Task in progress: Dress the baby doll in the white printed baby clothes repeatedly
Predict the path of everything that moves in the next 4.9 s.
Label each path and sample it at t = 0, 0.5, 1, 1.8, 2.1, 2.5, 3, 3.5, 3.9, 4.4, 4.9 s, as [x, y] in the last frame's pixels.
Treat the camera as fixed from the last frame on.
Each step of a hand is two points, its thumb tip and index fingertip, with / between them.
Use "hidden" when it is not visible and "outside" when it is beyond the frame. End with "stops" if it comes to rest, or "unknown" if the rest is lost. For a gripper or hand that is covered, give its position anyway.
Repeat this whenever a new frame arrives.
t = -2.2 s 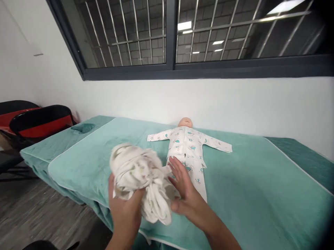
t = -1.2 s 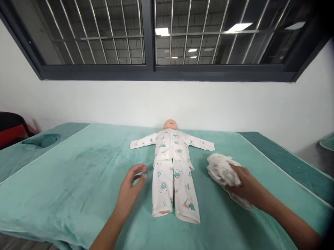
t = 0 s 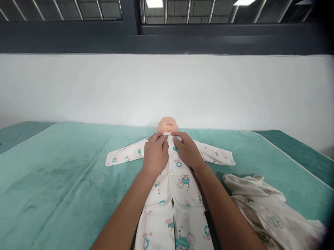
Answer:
white baby top with teal print: [172, 172] [172, 172] [172, 172] [172, 172] [172, 172] [172, 171] [171, 172] [174, 173] [200, 168] [195, 164] [196, 155]
left hand: [166, 140]/[170, 137] [165, 141]/[171, 138] [167, 156]/[173, 151] [168, 159]/[175, 153] [168, 159]/[174, 153] [169, 171]/[174, 171] [167, 169]/[169, 171] [164, 162]/[160, 166] [126, 156]/[125, 158] [148, 150]/[152, 139] [137, 149]/[139, 139]
right hand: [176, 138]/[172, 135] [177, 137]/[176, 137] [177, 152]/[173, 148] [176, 155]/[174, 150] [179, 152]/[177, 155] [178, 176]/[179, 172] [175, 170]/[174, 168] [175, 157]/[178, 168] [205, 157]/[210, 164] [186, 146]/[181, 138] [157, 144]/[157, 136]

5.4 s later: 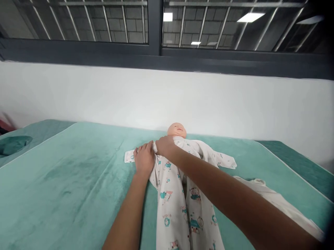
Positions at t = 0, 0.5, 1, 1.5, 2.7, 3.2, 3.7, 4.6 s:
baby doll: [176, 152] [190, 156] [180, 158] [186, 155] [168, 152] [166, 154] [172, 156] [172, 156]
white baby top with teal print: [201, 154] [163, 170] [158, 172] [208, 162] [208, 170] [212, 177] stops
white baby pants with teal print: [183, 201] [183, 201] [183, 201] [183, 201] [183, 201] [183, 201] [179, 197] [185, 222]
left hand: [151, 149]/[153, 142] [143, 154]/[148, 148] [153, 156]/[156, 144] [189, 153]/[190, 146] [195, 149]/[196, 147] [201, 154]/[198, 148] [167, 154]/[162, 147] [163, 161]/[160, 165]
right hand: [159, 152]/[160, 150] [175, 140]/[175, 136] [158, 144]/[160, 141] [211, 151]/[206, 147] [213, 150]/[208, 148] [221, 144]/[221, 143] [181, 154]/[182, 146] [190, 158]/[200, 168]

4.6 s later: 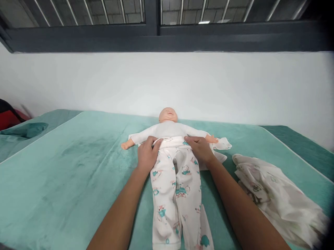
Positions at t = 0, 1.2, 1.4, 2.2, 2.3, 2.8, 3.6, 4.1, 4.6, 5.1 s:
baby doll: [170, 136] [170, 136] [170, 136] [170, 136] [170, 136] [170, 136] [170, 136] [171, 149] [162, 136] [112, 132]
white baby pants with teal print: [176, 185] [179, 203] [179, 216] outside outside outside outside [135, 203] [135, 182] [135, 182]
left hand: [160, 140]/[157, 143] [157, 184]/[154, 183] outside/[165, 189] outside unknown
right hand: [185, 137]/[195, 146] [198, 187]/[201, 190] [201, 239]/[194, 202] unknown

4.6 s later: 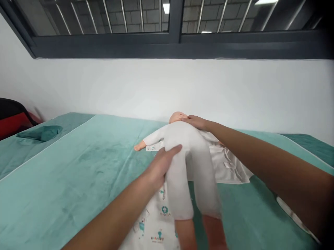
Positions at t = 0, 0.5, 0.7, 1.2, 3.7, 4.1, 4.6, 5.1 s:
baby doll: [185, 142] [131, 136] stops
white baby pants with teal print: [154, 219] [154, 219] [154, 219] [182, 228] hidden hidden hidden hidden
cream baby shirt with faint print: [292, 214] [292, 214] [292, 214] [292, 214] [292, 214] outside outside outside
cream baby pants with faint print: [333, 213] [333, 213] [333, 213] [333, 213] [333, 213] [330, 197] [309, 159] [240, 158]
left hand: [181, 145]/[182, 147] [121, 139]/[124, 144] [117, 151]/[122, 139] [174, 180]/[184, 170] outside [273, 188]/[268, 186] [292, 187]/[260, 157] [243, 156]/[234, 147]
right hand: [180, 118]/[182, 122] [142, 117]/[145, 117] [169, 125]/[173, 129] [193, 172]/[199, 176] outside outside outside [263, 166]/[256, 157]

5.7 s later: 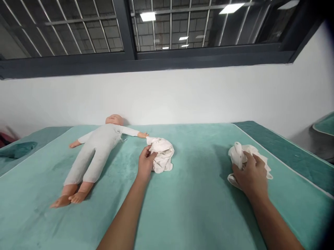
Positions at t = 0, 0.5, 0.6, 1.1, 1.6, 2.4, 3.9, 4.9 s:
cream baby shirt with faint print: [249, 162] [193, 158] [176, 156] [151, 160] [156, 166] [153, 159] [147, 193] outside
cream baby pants with faint print: [161, 153] [219, 181] [219, 181] [250, 185] [263, 199] [286, 223] stops
left hand: [157, 151]/[154, 145] [186, 155]/[191, 149] [167, 151]/[171, 144] [144, 153]/[149, 148] [151, 156]/[158, 157] [129, 147]/[126, 148] outside/[144, 249] [149, 203]/[152, 213]

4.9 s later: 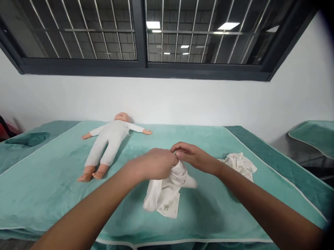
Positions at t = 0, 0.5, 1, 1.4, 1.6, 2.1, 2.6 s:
cream baby shirt with faint print: [168, 185] [171, 160] [172, 158] [168, 160] [174, 157] [171, 157] [170, 150]
left hand: [162, 169]/[165, 173] [160, 143]/[170, 138] [153, 135]/[158, 131] [151, 131]/[157, 130] [153, 125]/[156, 123] [149, 129]/[154, 127] [138, 131]/[143, 129]
right hand: [176, 154]/[172, 154] [172, 152]/[173, 150] [173, 141]/[179, 138] [173, 132]/[174, 131] [176, 131]/[173, 129] [170, 144]/[177, 146] [196, 133]/[188, 131]

